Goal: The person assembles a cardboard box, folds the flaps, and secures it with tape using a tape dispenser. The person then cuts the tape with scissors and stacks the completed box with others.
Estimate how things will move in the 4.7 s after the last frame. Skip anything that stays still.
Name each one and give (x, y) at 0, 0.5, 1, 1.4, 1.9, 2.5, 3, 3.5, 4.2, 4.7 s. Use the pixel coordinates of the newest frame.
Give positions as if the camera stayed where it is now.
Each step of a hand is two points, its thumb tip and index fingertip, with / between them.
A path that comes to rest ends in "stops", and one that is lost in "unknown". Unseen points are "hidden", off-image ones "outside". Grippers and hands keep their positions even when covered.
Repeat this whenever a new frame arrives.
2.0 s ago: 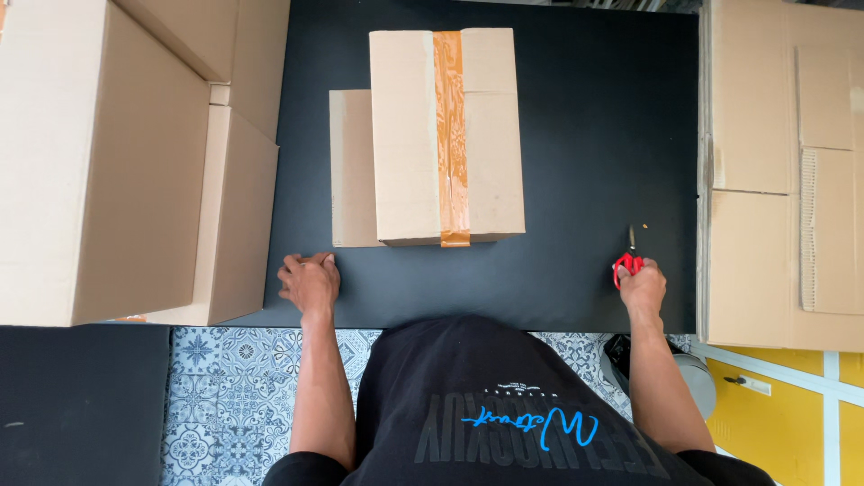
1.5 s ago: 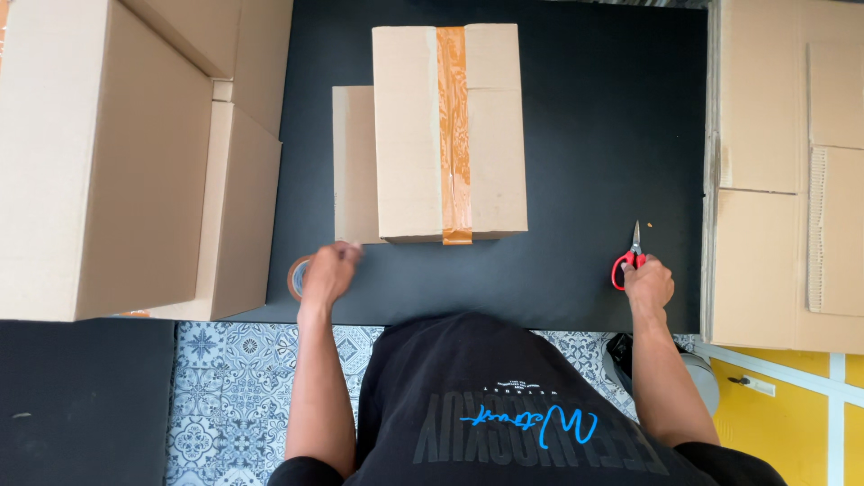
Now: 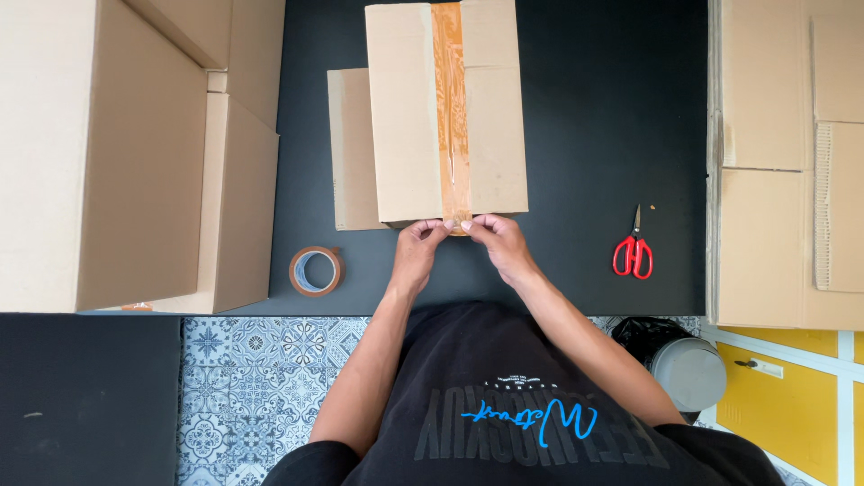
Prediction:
cardboard box: (445, 115) (445, 109) (446, 100) (447, 97) (442, 92) (445, 94) (454, 102) (458, 102) (482, 102) (499, 154)
left hand: (455, 222)/(450, 223) (444, 214)/(437, 222) (445, 220)/(453, 203) (441, 224)/(448, 209) (405, 169)/(363, 139) (402, 171)/(367, 139) (395, 161)/(368, 142) (357, 170)/(375, 200) (389, 184)/(345, 138) (374, 150)/(366, 134)
right hand: (464, 224)/(463, 225) (465, 210)/(464, 220) (460, 220)/(450, 206) (478, 234)/(472, 229) (434, 206)/(432, 171) (421, 66)/(436, 36) outside outside (606, 90)/(597, 85) (645, 189)/(614, 165)

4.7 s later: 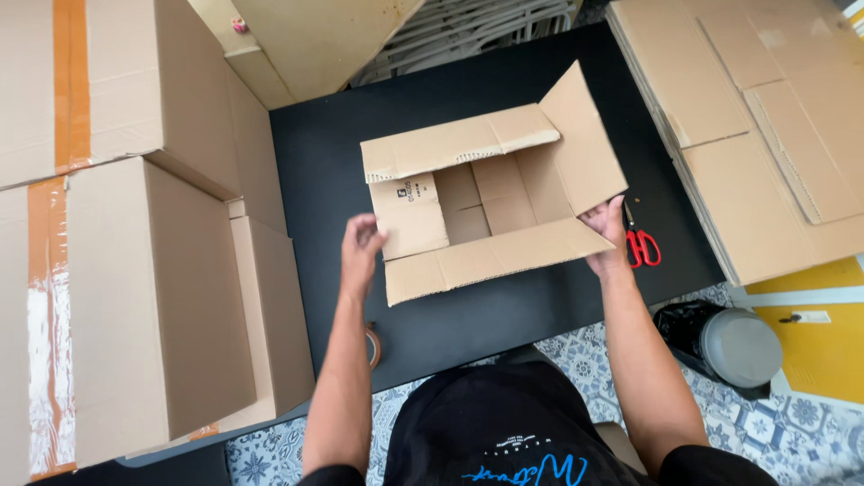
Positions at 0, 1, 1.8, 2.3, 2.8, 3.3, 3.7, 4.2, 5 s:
cardboard box: (486, 200) (491, 196) (488, 235) (482, 218) (478, 212) (473, 209) (469, 208) (474, 199) (477, 190)
left hand: (380, 228)/(369, 217) (392, 120)/(380, 100) (401, 222)/(392, 204) (391, 285)/(392, 260) (410, 234)/(399, 212) (396, 226)/(392, 201) (386, 235)/(383, 213) (396, 218)/(394, 196) (387, 304)/(348, 282)
right hand: (621, 190)/(587, 179) (621, 247)/(574, 208) (607, 271)/(585, 236) (581, 223)/(579, 231) (551, 191)/(557, 148) (532, 194)/(537, 163) (525, 198)/(529, 168) (533, 194)/(540, 162) (521, 182)/(525, 152)

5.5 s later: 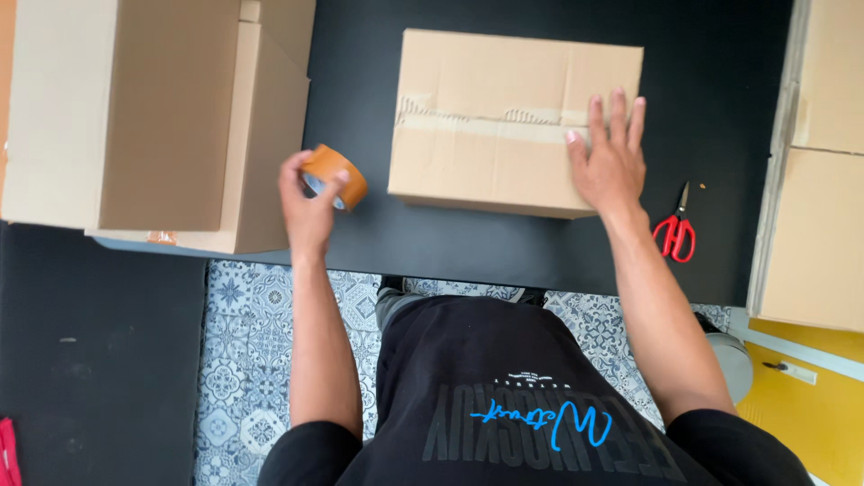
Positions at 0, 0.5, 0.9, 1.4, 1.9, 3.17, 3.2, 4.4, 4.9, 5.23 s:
cardboard box: (516, 121) (500, 149) (500, 149) (500, 149) (500, 149) (500, 149) (500, 149) (526, 146) (537, 138) (538, 134)
roll of brown packing tape: (332, 178) (497, 178) (479, 130) (412, 123) (408, 124) (431, 155) (431, 155) (662, 139) (688, 140) (692, 139)
left hand: (351, 181)/(323, 159) (487, 174)/(468, 139) (422, 88)/(429, 96) (369, 104)/(377, 117) (354, 108)/(378, 126) (396, 162)/(383, 161) (395, 165)/(380, 161) (425, 175)/(417, 127) (426, 161)/(419, 113) (427, 153)/(421, 103)
right hand: (575, 134)/(599, 98) (513, 229)/(520, 153) (484, 136)/(472, 129) (421, 119)/(427, 131) (403, 113)/(408, 120) (407, 133)/(420, 138) (408, 132)/(420, 136) (642, 119)/(648, 132) (677, 105)/(689, 138) (679, 94)/(693, 136)

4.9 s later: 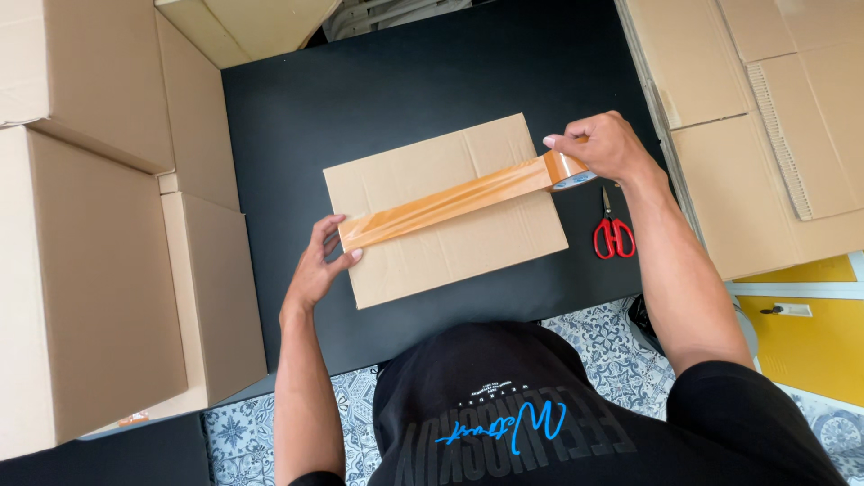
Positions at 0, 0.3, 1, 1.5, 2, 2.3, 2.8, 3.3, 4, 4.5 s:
cardboard box: (445, 209) (446, 205) (445, 208) (444, 210) (440, 209) (442, 210) (446, 208) (404, 183) (400, 146) (412, 139)
roll of brown packing tape: (570, 167) (571, 167) (569, 168) (567, 172) (567, 170) (567, 170) (576, 169) (523, 210) (481, 251) (466, 261)
left hand: (362, 257)/(343, 218) (361, 250)/(342, 209) (360, 248)/(341, 208) (358, 249)/(338, 206) (363, 260)/(340, 234) (358, 269)/(343, 232) (361, 265)/(340, 229) (317, 176)/(303, 150) (445, 249)/(471, 218) (430, 246)/(459, 241)
right hand: (551, 142)/(573, 163) (548, 135)/(574, 162) (542, 144)/(571, 164) (543, 156)/(562, 171) (435, 242)/(455, 202) (337, 277)/(341, 235) (524, 205)/(537, 176) (517, 207)/(521, 192) (488, 265)/(481, 250) (477, 263)/(475, 255)

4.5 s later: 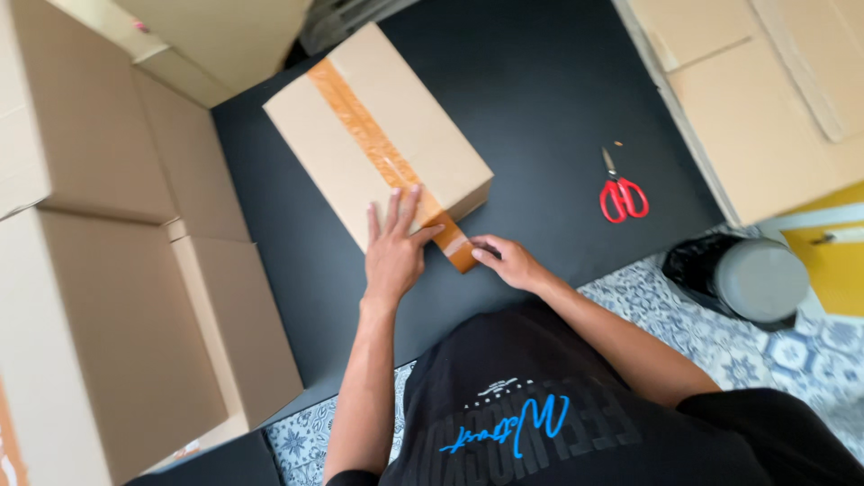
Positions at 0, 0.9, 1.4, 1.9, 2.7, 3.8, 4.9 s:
cardboard box: (378, 143) (367, 157) stops
roll of brown packing tape: (459, 252) (450, 262) (451, 264) (453, 274) (454, 277) (338, 332) (320, 338)
red-handled scissors: (620, 190) (613, 197) (596, 201) (538, 206) (492, 224) (573, 202) (587, 197)
left hand: (420, 244)/(448, 234) (461, 252)/(423, 246) (463, 252)/(441, 231) (464, 249)/(454, 232) (457, 239)/(463, 235) (382, 311)/(374, 315) (442, 248)/(434, 244)
right hand: (475, 251)/(473, 243) (606, 219)/(635, 192) (597, 216)/(605, 194) (547, 210)/(531, 181) (493, 251)/(488, 216) (569, 221)/(571, 201) (441, 233)/(444, 225)

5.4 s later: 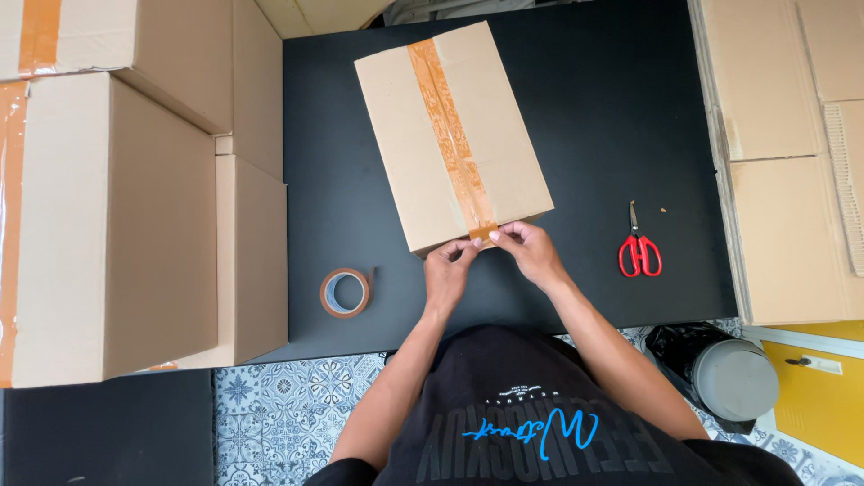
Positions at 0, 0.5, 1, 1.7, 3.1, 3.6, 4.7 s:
cardboard box: (454, 139) (452, 137) (447, 133) (467, 161) (465, 188) (470, 191) (472, 185)
left hand: (484, 242)/(482, 244) (474, 235)/(473, 242) (465, 241)/(458, 246) (469, 257)/(469, 249) (383, 179)/(359, 166) (378, 180)/(361, 161) (328, 137)/(356, 141)
right hand: (490, 235)/(492, 236) (492, 228)/(511, 229) (475, 229)/(476, 187) (473, 267)/(470, 248) (540, 182)/(571, 162) (534, 178)/(544, 180) (574, 164)/(521, 160)

